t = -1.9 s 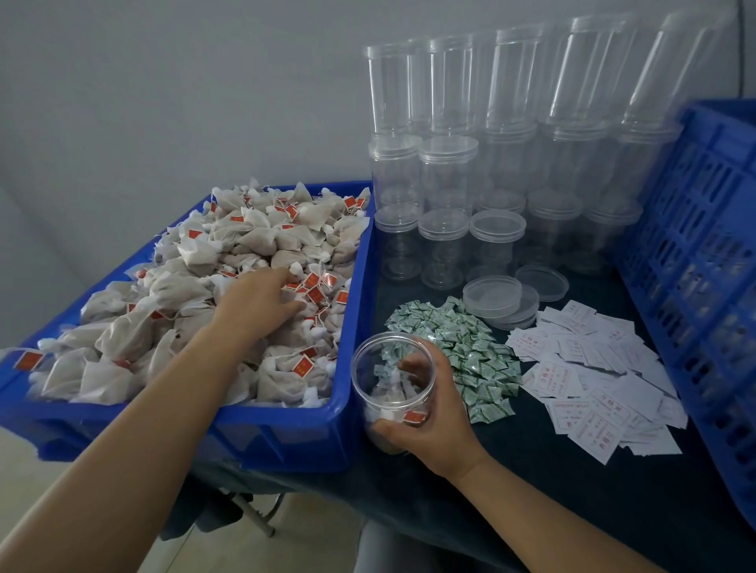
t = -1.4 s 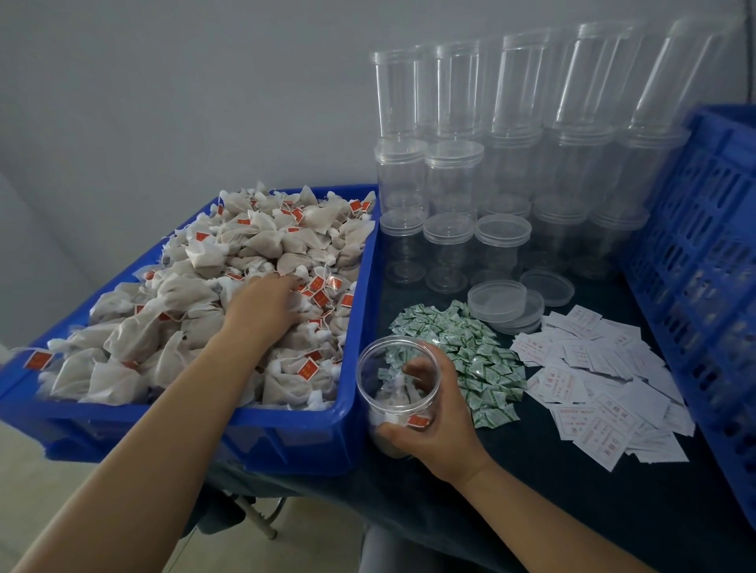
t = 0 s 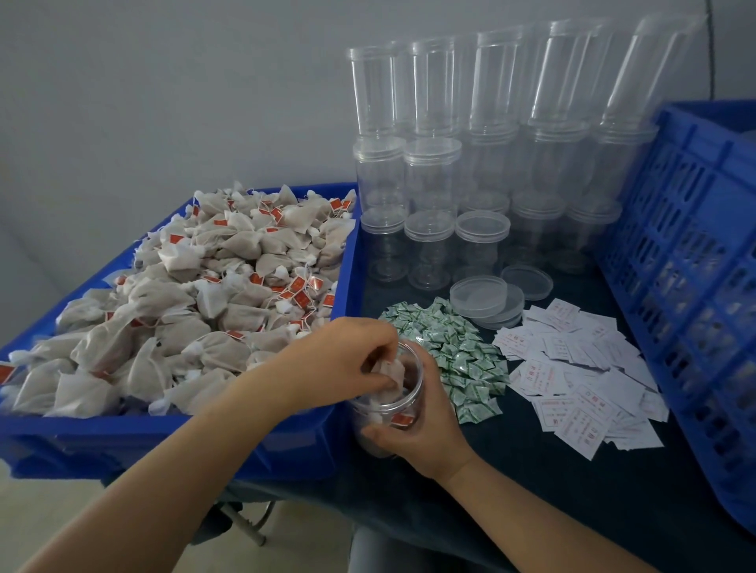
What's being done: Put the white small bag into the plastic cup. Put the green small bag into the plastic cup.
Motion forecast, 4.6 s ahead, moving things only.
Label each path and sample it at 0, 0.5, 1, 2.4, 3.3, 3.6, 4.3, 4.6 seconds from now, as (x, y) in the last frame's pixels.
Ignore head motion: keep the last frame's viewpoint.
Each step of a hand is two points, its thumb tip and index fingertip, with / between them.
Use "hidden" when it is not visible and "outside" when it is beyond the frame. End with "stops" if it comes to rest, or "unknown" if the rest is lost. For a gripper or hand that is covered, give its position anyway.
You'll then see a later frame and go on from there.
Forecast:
clear plastic cup: (387, 402) (390, 403) (389, 402) (385, 390) (388, 396) (392, 399) (498, 424) (557, 437)
small green packet: hidden hidden hidden hidden (383, 377) (399, 386) (503, 419) (553, 422)
left hand: (393, 378)/(387, 363) (404, 381)/(409, 393) (410, 393)/(405, 405) (427, 332)/(417, 326) (378, 358)/(375, 365) (390, 357)/(386, 352) (523, 373)/(491, 368) (535, 339)/(516, 330)
right hand: (360, 422)/(394, 338) (359, 419)/(394, 340) (357, 422)/(394, 336) (359, 425)/(395, 336) (360, 428)/(395, 340) (358, 424)/(396, 338) (472, 445)/(504, 356) (527, 473)/(569, 379)

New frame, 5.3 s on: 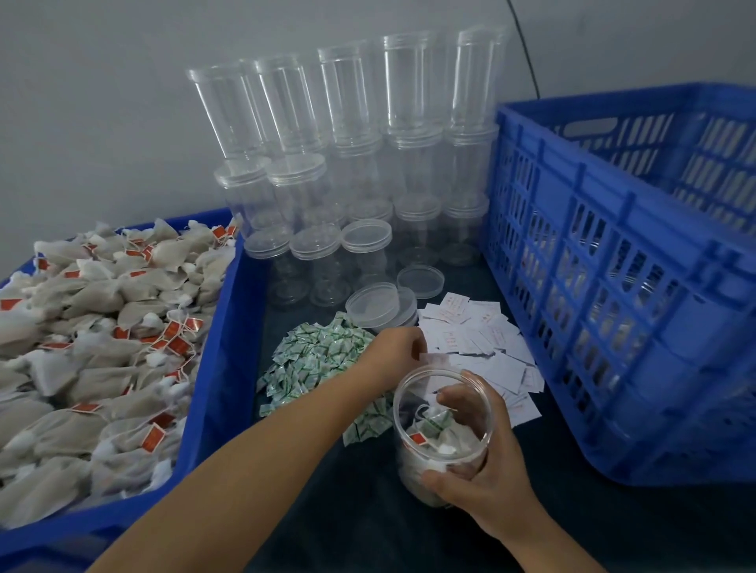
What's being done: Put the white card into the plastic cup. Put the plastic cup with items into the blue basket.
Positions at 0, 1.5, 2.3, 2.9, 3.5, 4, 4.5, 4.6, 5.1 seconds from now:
clear plastic cup: (442, 436) (442, 447) (439, 440) (523, 296) (593, 106) hidden hidden hidden hidden
white printed card: (435, 360) (452, 429) (443, 422) (515, 272) hidden hidden hidden hidden hidden
left hand: (426, 360)/(423, 358) (444, 391)/(450, 398) (398, 414)/(435, 394) (458, 361)/(485, 344) (466, 301)/(487, 295) (451, 276)/(465, 277) (438, 287)/(451, 288) (428, 293)/(439, 294) (354, 311)/(367, 311)
right hand: (417, 469)/(448, 375) (420, 469)/(452, 380) (418, 481)/(417, 334) (510, 331)/(450, 228) (578, 109)/(596, 56) unknown

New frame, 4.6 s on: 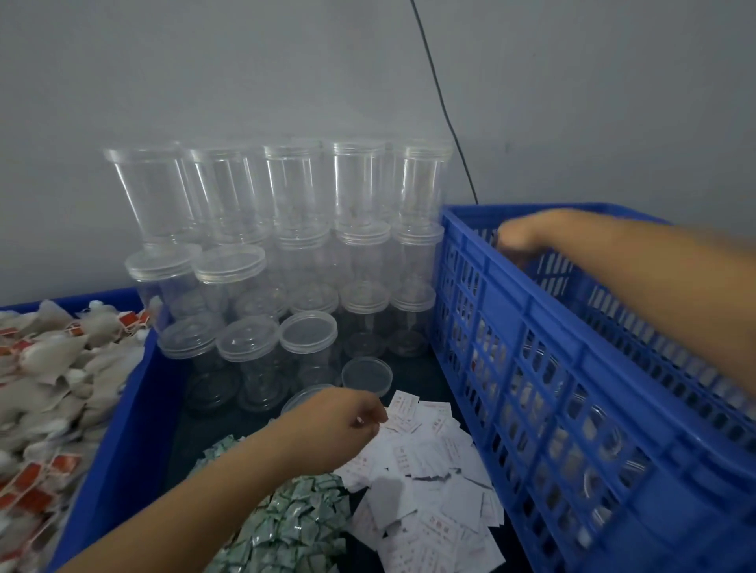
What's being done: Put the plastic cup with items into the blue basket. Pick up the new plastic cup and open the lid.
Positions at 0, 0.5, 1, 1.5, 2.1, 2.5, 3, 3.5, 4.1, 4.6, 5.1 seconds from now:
clear plastic cup: (311, 354) (311, 354) (310, 356) (316, 351) (311, 487) (307, 504) (274, 468) (287, 484) (252, 438) (244, 432) (244, 438)
clear plastic lid: (308, 331) (308, 331) (305, 330) (344, 326) (358, 501) (343, 502) (310, 464) (324, 547) (396, 390) (372, 374) (364, 382)
left hand: (378, 417)/(390, 414) (290, 447)/(306, 441) (262, 452)/(275, 451) (280, 441)/(262, 367) (302, 514)/(324, 464) outside/(308, 443) (269, 563)/(267, 412) (249, 499)/(292, 511) (261, 534)/(220, 405) (258, 505)/(222, 395) (260, 495)/(219, 408)
right hand: (502, 264)/(507, 273) (336, 221)/(330, 204) (287, 357)/(321, 330) (309, 355)/(350, 315) (350, 436)/(311, 519) (314, 474)/(303, 473) (346, 463)/(352, 366) (314, 447)/(267, 496) (380, 375)/(411, 346) (348, 368)/(390, 344) (351, 360)/(388, 330)

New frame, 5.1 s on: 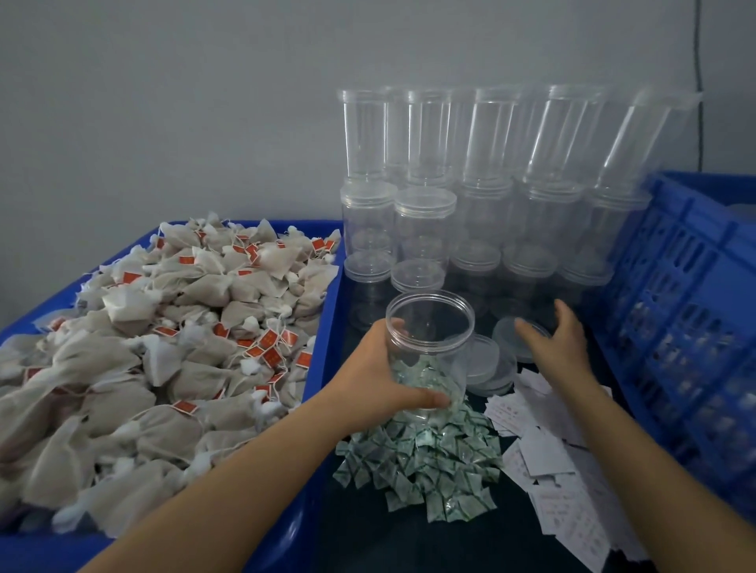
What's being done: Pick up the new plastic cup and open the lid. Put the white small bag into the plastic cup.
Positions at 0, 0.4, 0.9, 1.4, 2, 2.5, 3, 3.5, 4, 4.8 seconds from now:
clear plastic cup: (428, 353) (432, 386) (375, 483) (365, 482) stops
white tea bag with red tag: hidden hidden hidden hidden hidden (253, 345) (353, 361) (393, 432) (376, 483) (373, 504)
left hand: (450, 399)/(413, 322) (429, 456)/(429, 353) (265, 394)/(274, 359) (277, 387)/(265, 373) (269, 366)/(254, 359) (275, 350)/(266, 349) (342, 352)/(361, 319) (376, 426)/(397, 412) (376, 471)/(383, 475) unknown
right hand: (512, 317)/(553, 296) (408, 439)/(428, 355) (342, 564)/(377, 428) (331, 554)/(374, 429) (329, 560)/(375, 427) (328, 557)/(375, 428) (332, 549)/(375, 425) (332, 539)/(376, 429) (333, 535)/(371, 428) (334, 554)/(375, 422)

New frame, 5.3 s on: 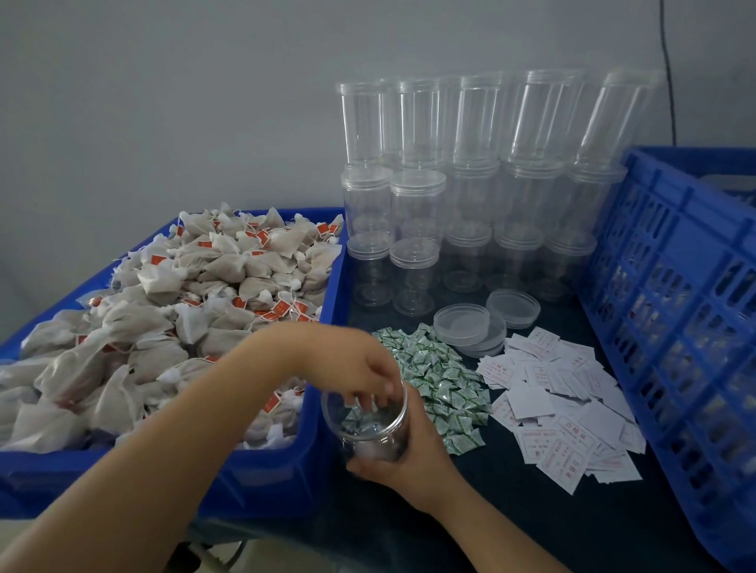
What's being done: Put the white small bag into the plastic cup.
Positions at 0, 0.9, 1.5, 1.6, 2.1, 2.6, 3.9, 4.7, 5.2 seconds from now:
white tea bag with red tag: hidden hidden hidden hidden (301, 283) (345, 359) hidden (376, 442) (376, 436)
left hand: (391, 386)/(398, 399) (317, 339)/(317, 329) (307, 347)/(311, 343) (310, 337)/(303, 336) (315, 277)/(304, 278) (354, 357)/(362, 349) (380, 415)/(378, 417) (388, 376)/(403, 379) (297, 328)/(309, 330)

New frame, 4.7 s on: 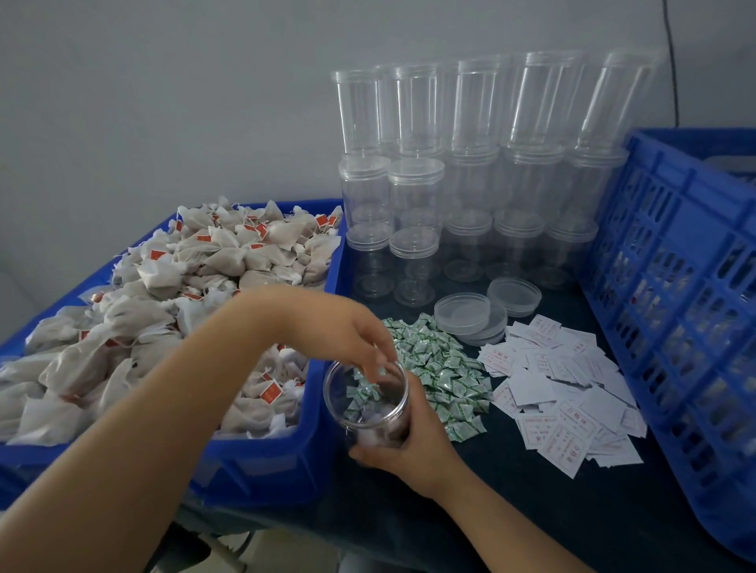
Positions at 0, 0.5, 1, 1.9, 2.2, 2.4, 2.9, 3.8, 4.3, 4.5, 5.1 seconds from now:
white tea bag with red tag: hidden hidden hidden (307, 308) (301, 301) (295, 291) (281, 257) (373, 393) hidden hidden hidden
left hand: (387, 365)/(403, 367) (297, 320)/(310, 321) (316, 355)/(313, 327) (315, 308)/(305, 316) (307, 288)/(296, 296) (301, 274)/(289, 282) (269, 237)/(257, 243) (368, 402)/(362, 388) (369, 395)/(369, 396) (371, 406)/(368, 405) (321, 475)/(340, 407)

